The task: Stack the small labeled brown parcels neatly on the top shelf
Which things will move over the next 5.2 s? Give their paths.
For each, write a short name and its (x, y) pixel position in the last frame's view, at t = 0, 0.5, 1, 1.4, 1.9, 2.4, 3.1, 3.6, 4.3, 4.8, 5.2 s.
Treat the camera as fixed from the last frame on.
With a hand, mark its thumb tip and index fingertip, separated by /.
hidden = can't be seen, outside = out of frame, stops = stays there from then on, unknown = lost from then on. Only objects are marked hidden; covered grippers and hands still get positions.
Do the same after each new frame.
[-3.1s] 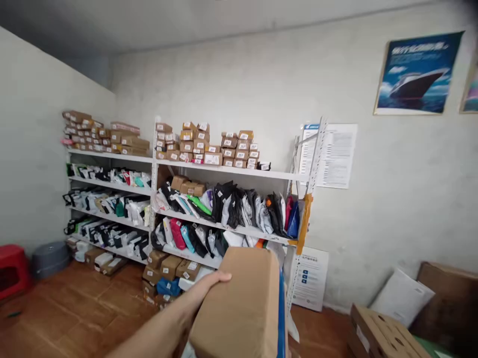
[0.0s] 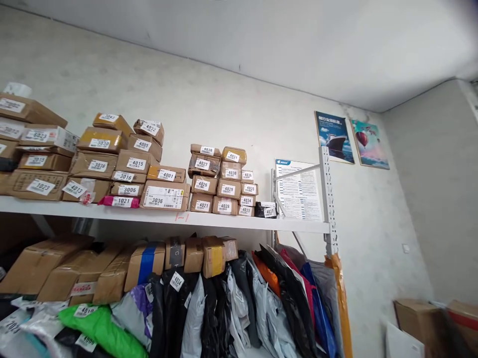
pair of brown parcels labeled 4027 and 4038: (205, 160) (205, 160) (205, 160) (206, 158) (206, 150) (175, 153) stops
pair of parcels labeled 4030 and 4031, yellow-taped top: (232, 164) (232, 164) (232, 164) (232, 164) (232, 164) (232, 164) (234, 162) (220, 155) (209, 158) (205, 160) (205, 160)

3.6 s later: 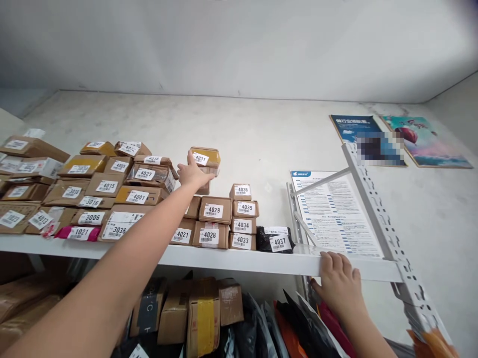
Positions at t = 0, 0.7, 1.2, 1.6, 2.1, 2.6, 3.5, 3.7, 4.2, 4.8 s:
pair of parcels labeled 4030 and 4031, yellow-taped top: (202, 168) (191, 173) (186, 176) stops
stack of four small brown parcels labeled 4033–4036: (243, 217) (243, 217) (243, 217) (243, 217) (243, 217) (243, 217) (245, 217) (244, 215) (255, 195) (226, 158)
left hand: (214, 177)/(187, 154) (212, 176)/(183, 158) (215, 170)/(188, 150) (258, 223)/(255, 192) (259, 223)/(252, 203) (254, 190)/(247, 178) (255, 195)/(242, 183) (254, 197)/(240, 187) (266, 175)/(245, 163) (232, 142)/(223, 133)
right hand: (318, 270)/(321, 254) (320, 272)/(321, 255) (321, 274)/(320, 254) (320, 276)/(319, 254) (320, 277)/(318, 254) (260, 257)/(266, 240) (234, 238)/(259, 221) (232, 239)/(258, 221) (242, 217)/(269, 199) (213, 179)/(238, 160)

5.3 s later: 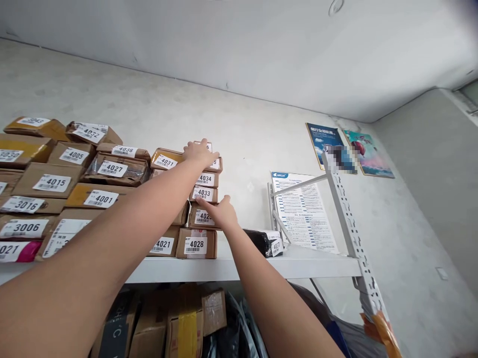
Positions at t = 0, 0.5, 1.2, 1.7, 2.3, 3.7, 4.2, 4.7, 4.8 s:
small black parcel labeled 4037: (265, 243) (265, 243) (259, 245) (256, 186) (175, 131) (173, 137) (175, 140) (169, 134) (154, 128)
left hand: (219, 154)/(205, 143) (220, 163)/(206, 149) (247, 272)/(255, 229) (241, 208)/(242, 172) (171, 141)/(178, 119) (172, 146)/(175, 122) (190, 146)/(176, 130) (180, 142)/(169, 124) (168, 138)/(156, 118)
right hand: (196, 196)/(220, 196) (209, 197)/(225, 193) (250, 243)/(271, 226) (271, 259)/(269, 257) (272, 259)/(272, 257) stops

